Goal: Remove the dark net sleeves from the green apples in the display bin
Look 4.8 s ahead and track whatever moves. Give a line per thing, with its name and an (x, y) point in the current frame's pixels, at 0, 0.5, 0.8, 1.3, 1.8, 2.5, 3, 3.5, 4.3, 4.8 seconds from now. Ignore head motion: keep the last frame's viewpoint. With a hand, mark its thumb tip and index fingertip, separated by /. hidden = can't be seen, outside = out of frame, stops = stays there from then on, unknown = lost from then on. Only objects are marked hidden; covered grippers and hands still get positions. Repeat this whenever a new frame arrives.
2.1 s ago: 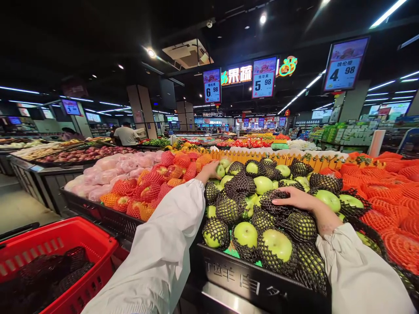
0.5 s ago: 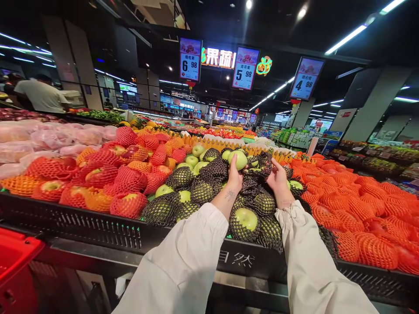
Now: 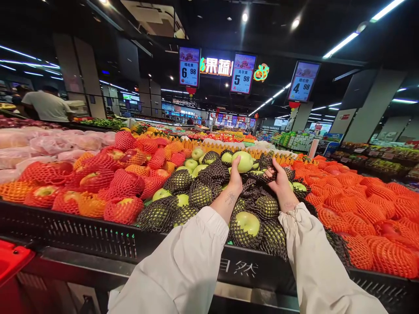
green apple: (242, 161) (248, 164) (252, 167) (247, 167) (255, 167) (262, 162) (262, 164) (259, 165) (246, 166) (194, 132)
dark net sleeve: (263, 171) (262, 166) (262, 167) (256, 170) (260, 170) (260, 170) (261, 172) (260, 174) (254, 170) (196, 141)
left hand: (238, 155)/(242, 156) (258, 164)/(246, 159) (263, 171)/(250, 162) (255, 162)/(251, 165) (253, 161)/(253, 164) (247, 163)/(244, 157) (248, 168)/(251, 162) unknown
right hand: (272, 158)/(274, 167) (262, 167)/(262, 158) (261, 167)/(261, 159) (263, 163)/(260, 157) (250, 178)/(254, 157) (265, 164)/(264, 159) (269, 165)/(263, 164) (265, 161)/(261, 162) (262, 166)/(257, 154) (246, 187)/(246, 181)

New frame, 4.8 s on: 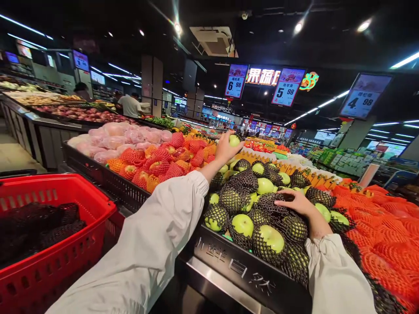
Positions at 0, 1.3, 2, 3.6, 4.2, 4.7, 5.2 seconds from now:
green apple: (234, 141) (224, 165) stops
dark net sleeve: (234, 150) (223, 169) stops
green apple: (265, 186) (265, 186) (265, 186) (276, 184) (274, 170) (289, 185) (278, 177)
dark net sleeve: (275, 178) (280, 185) (291, 188) (301, 186) (295, 190) (299, 188) (304, 185)
left hand: (243, 144)/(237, 135) (222, 172)/(216, 168) (228, 168)/(228, 168) (282, 194)/(272, 178) (281, 171)/(266, 164) (300, 191)/(284, 175) (288, 178)/(271, 170)
right hand: (274, 202)/(275, 195) (288, 183)/(293, 186) (301, 190)/(305, 191) (311, 178)/(314, 185) (300, 179)/(306, 187) unknown

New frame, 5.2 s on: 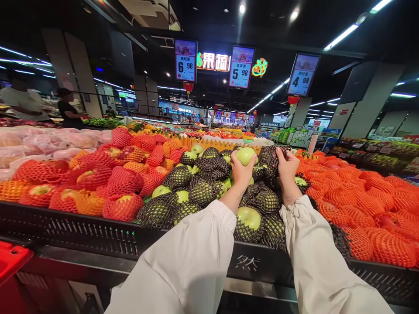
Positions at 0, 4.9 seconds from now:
green apple: (245, 157) (275, 154)
right hand: (275, 149)/(276, 157) (284, 153)/(274, 153)

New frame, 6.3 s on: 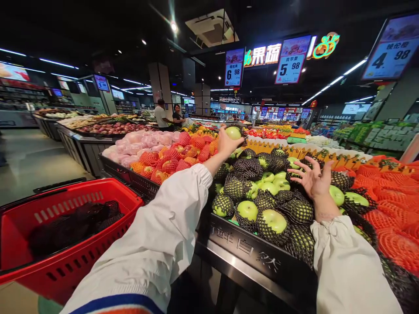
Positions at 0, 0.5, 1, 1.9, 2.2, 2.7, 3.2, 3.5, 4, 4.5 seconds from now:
green apple: (233, 134) (226, 157) (224, 157) (221, 159) stops
dark net sleeve: (240, 142) (227, 164) hidden hidden (219, 165) stops
dark net sleeve: hidden hidden hidden (247, 166) (247, 166) (245, 163) (292, 177) (295, 171) (293, 165) (304, 170)
left hand: (242, 139)/(228, 127) (228, 165)/(225, 151) (230, 160)/(222, 152) (244, 146)/(232, 144) (265, 171)/(259, 162) (254, 162)/(257, 164) (290, 170)/(290, 167) (287, 171)/(285, 163) (280, 164)/(282, 153) (276, 199)/(273, 185)
right hand: (331, 159)/(305, 157) (327, 160)/(303, 159) (328, 159)/(318, 164) (289, 171)/(290, 170) (288, 172)/(288, 172) (290, 171)/(292, 172) (294, 169)/(299, 170) (306, 163)/(307, 168) (292, 170)/(296, 169) (324, 161)/(310, 161)

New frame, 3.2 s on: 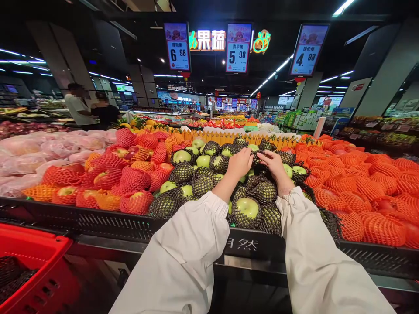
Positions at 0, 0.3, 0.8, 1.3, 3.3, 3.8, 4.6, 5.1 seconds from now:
dark net sleeve: (256, 162) (257, 157) (255, 151) (264, 154) (260, 161) (262, 157) (254, 153) (257, 154)
green apple: hidden hidden hidden (237, 169) (247, 154) (253, 155) (247, 151) (253, 152)
left hand: (253, 156)/(253, 154) (250, 157)/(248, 150) (244, 152)/(244, 141) (244, 185)/(240, 173) (255, 152)/(249, 150) (260, 155)/(255, 154) (248, 146)/(248, 147) (259, 152)/(251, 152)
right hand: (256, 154)/(260, 155) (264, 148)/(265, 152) (255, 156)/(257, 154) (277, 144)/(266, 145) (249, 168)/(244, 157) (252, 161)/(250, 151) (259, 156)/(262, 155) (259, 156)/(255, 150)

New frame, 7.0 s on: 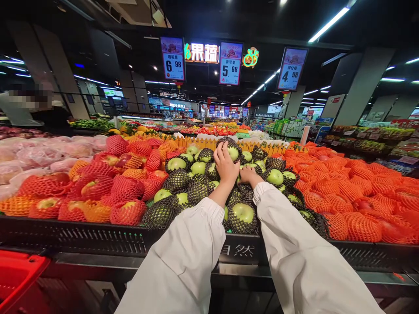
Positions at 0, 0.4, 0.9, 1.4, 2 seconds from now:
dark net sleeve: (228, 148) (228, 147) (236, 158) stops
green apple: (247, 170) (242, 172) (278, 151) (268, 153) (267, 154)
left hand: (235, 159)/(228, 142) (234, 160)/(228, 141) (236, 179)/(244, 165) (242, 189)/(234, 171) (238, 179)/(240, 176)
right hand: (238, 184)/(238, 172) (239, 181)/(241, 170) (278, 150)/(278, 150) (276, 151)/(268, 155) (275, 151)/(266, 154)

